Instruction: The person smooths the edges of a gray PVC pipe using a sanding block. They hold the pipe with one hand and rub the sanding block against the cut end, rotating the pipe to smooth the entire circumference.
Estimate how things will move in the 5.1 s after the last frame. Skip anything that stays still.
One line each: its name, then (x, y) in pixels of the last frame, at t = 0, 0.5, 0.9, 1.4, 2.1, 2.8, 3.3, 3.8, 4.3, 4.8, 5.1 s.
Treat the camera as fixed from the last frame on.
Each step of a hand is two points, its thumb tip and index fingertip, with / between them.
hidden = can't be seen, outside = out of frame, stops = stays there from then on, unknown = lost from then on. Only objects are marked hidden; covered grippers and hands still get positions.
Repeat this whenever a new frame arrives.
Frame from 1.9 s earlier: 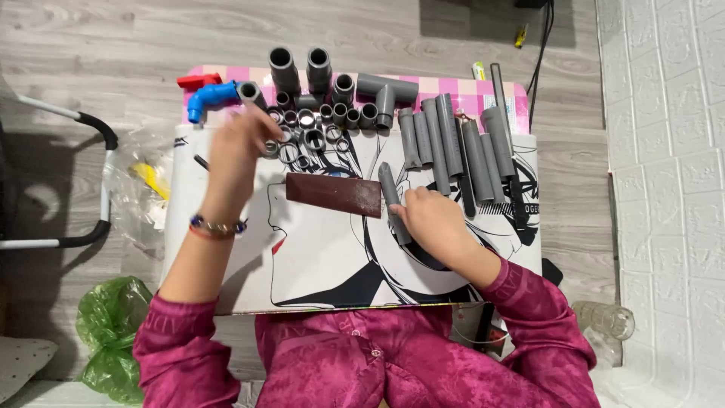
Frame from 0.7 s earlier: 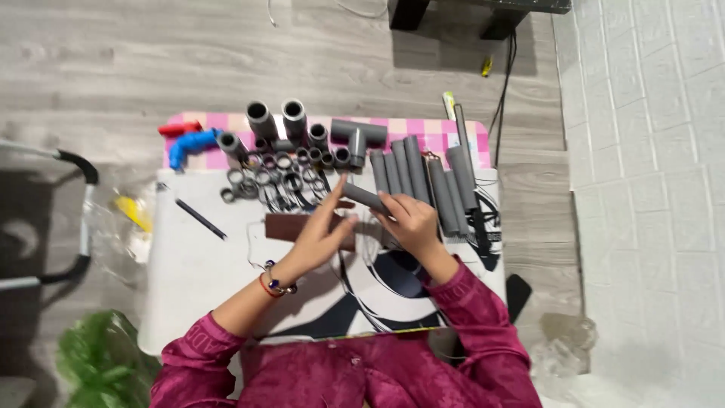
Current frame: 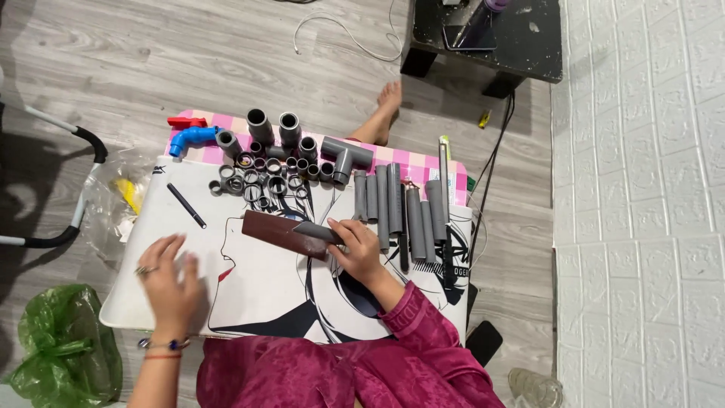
gray PVC pipe with angled cut end: (322, 233) (339, 231) (343, 233) (348, 233) (346, 250) (328, 250) (338, 228) (341, 237) (345, 235) (328, 258) (325, 264)
dark red-brown sanding block: (284, 233) (284, 233) (284, 233) (284, 233) (284, 233) (284, 233) (265, 233) (269, 238) (269, 239) (273, 237) (274, 235)
left hand: (194, 255)/(184, 236) (155, 278)/(150, 265) (135, 285)/(139, 274) (136, 282)/(142, 274) (154, 287)/(155, 280) (271, 213)/(273, 208) (293, 248)/(275, 230) (294, 257)/(278, 237) stops
right hand: (327, 239)/(327, 220) (334, 237)/(342, 224) (333, 238)/(345, 225) (337, 236)/(348, 221) (338, 256)/(342, 240) (322, 255)/(328, 237) (330, 228)/(313, 225) (334, 239)/(315, 237) (340, 235)/(322, 234) (316, 254)/(313, 238) (315, 257)/(301, 241)

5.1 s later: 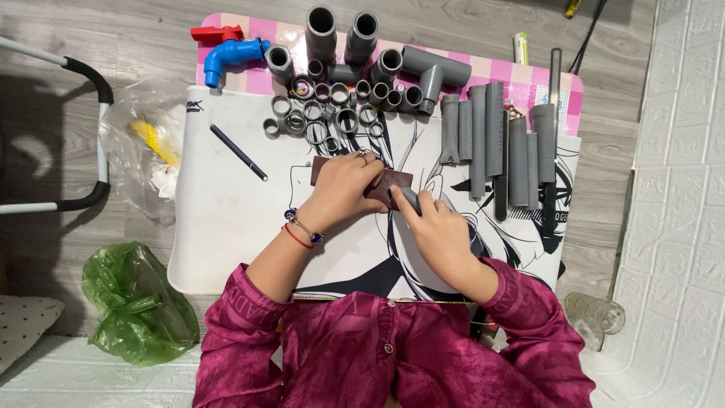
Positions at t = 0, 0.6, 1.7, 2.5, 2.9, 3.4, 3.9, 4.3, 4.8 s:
gray PVC pipe with angled cut end: (431, 215) (424, 225) (420, 230) (418, 226) stops
right hand: (416, 207)/(399, 189) (404, 207)/(389, 185) (403, 213)/(389, 188) (404, 208)/(390, 184) (403, 210)/(392, 184) (404, 211)/(392, 186) (404, 209)/(392, 185) (399, 204)/(386, 181) (400, 200)/(389, 179)

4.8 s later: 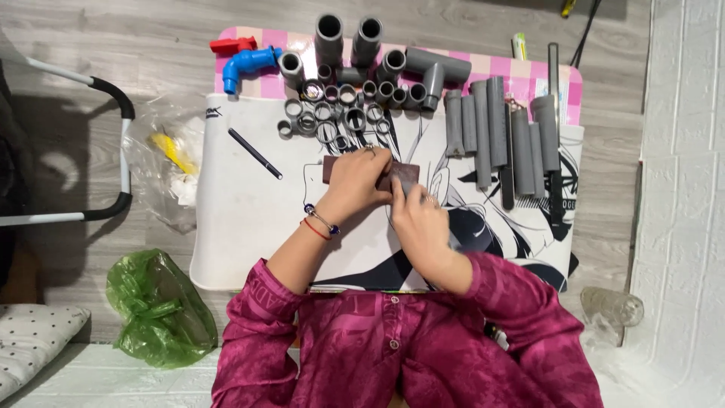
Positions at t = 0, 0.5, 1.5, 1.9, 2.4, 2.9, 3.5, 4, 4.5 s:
gray PVC pipe with angled cut end: (428, 215) (427, 222) (436, 224) (446, 230) (458, 193) (443, 209) (441, 214) (441, 210) (436, 217)
dark red-brown sanding block: (370, 176) (372, 179) (372, 182) (374, 181) (378, 190) (381, 183) stops
left hand: (393, 203)/(381, 173) (392, 203)/(379, 176) (396, 210)/(380, 178) (397, 210)/(382, 179) (418, 195)/(400, 162) (442, 228)/(453, 174) (440, 226)/(450, 176) (435, 199)/(438, 169) (433, 195)/(436, 174)
right hand: (407, 194)/(397, 174) (412, 202)/(400, 180) (415, 205)/(404, 186) (430, 216)/(412, 193) (460, 175)/(460, 139) (443, 191)/(437, 164) (441, 197)/(438, 169) (438, 201)/(439, 168) (432, 208)/(437, 169)

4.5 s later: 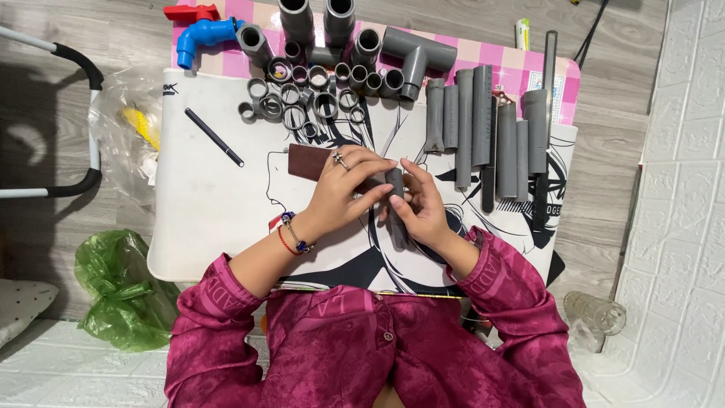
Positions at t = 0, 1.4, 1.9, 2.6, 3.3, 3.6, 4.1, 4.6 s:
left hand: (391, 186)/(394, 164) (394, 188)/(394, 173) (396, 201)/(390, 183) (390, 223)/(392, 196) (389, 226)/(394, 195) (386, 229)/(396, 191) (372, 230)/(391, 181) (375, 231)/(393, 181)
right hand: (395, 199)/(402, 157) (382, 209)/(393, 176) (382, 207)/(390, 173) (379, 210)/(388, 178) (380, 210)/(388, 176) (383, 207)/(385, 174) (396, 199)/(407, 159) (394, 198)/(400, 158)

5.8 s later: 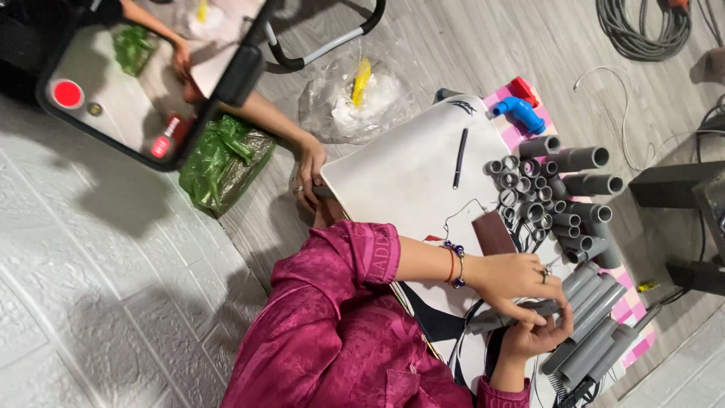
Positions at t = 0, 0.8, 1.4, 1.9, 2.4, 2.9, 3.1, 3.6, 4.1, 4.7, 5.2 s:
gray PVC pipe with angled cut end: (512, 316) (514, 312) (508, 316) (504, 308) (555, 315) (542, 313) (537, 322) (534, 301) (561, 294) (545, 325) (519, 324)
dark red-brown sanding block: (500, 247) (500, 247) (500, 247) (508, 252) (491, 245) (485, 247) (488, 247) (495, 249) (495, 249) (494, 252) (474, 246)
left hand: (536, 319)/(559, 301) (536, 314)/(556, 295) (535, 314)/(558, 302) (551, 291)/(553, 286) (500, 288)/(511, 264) (486, 290)/(498, 264) (487, 285)/(502, 264) (498, 290)/(518, 270) (533, 285)/(536, 270) (520, 296)/(519, 264) (477, 284)/(495, 252)
right hand: (532, 317)/(564, 304) (536, 311)/(566, 302) (510, 310)/(541, 307) (514, 300)/(548, 298) (536, 295)/(525, 283) (524, 291)/(513, 280) (521, 299)/(511, 285) (522, 288)/(522, 277) (522, 314)/(518, 309) (533, 303)/(543, 291) (504, 292)/(517, 294)

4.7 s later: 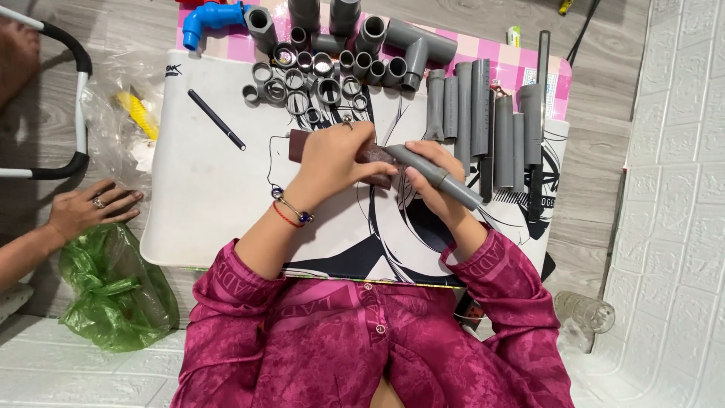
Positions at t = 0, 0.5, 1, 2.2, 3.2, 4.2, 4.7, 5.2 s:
gray PVC pipe with angled cut end: (433, 175) (420, 191) (402, 206) (406, 203) (406, 207) (408, 209) (410, 201) (418, 199)
left hand: (394, 172)/(366, 148) (371, 187)/(357, 147) stops
right hand: (406, 168)/(407, 146) (385, 178)/(394, 169) (375, 175)/(380, 175) (376, 173)/(380, 173) (375, 182)/(384, 178) (373, 177)/(381, 180) (375, 172)/(379, 175) (381, 173)/(387, 180)

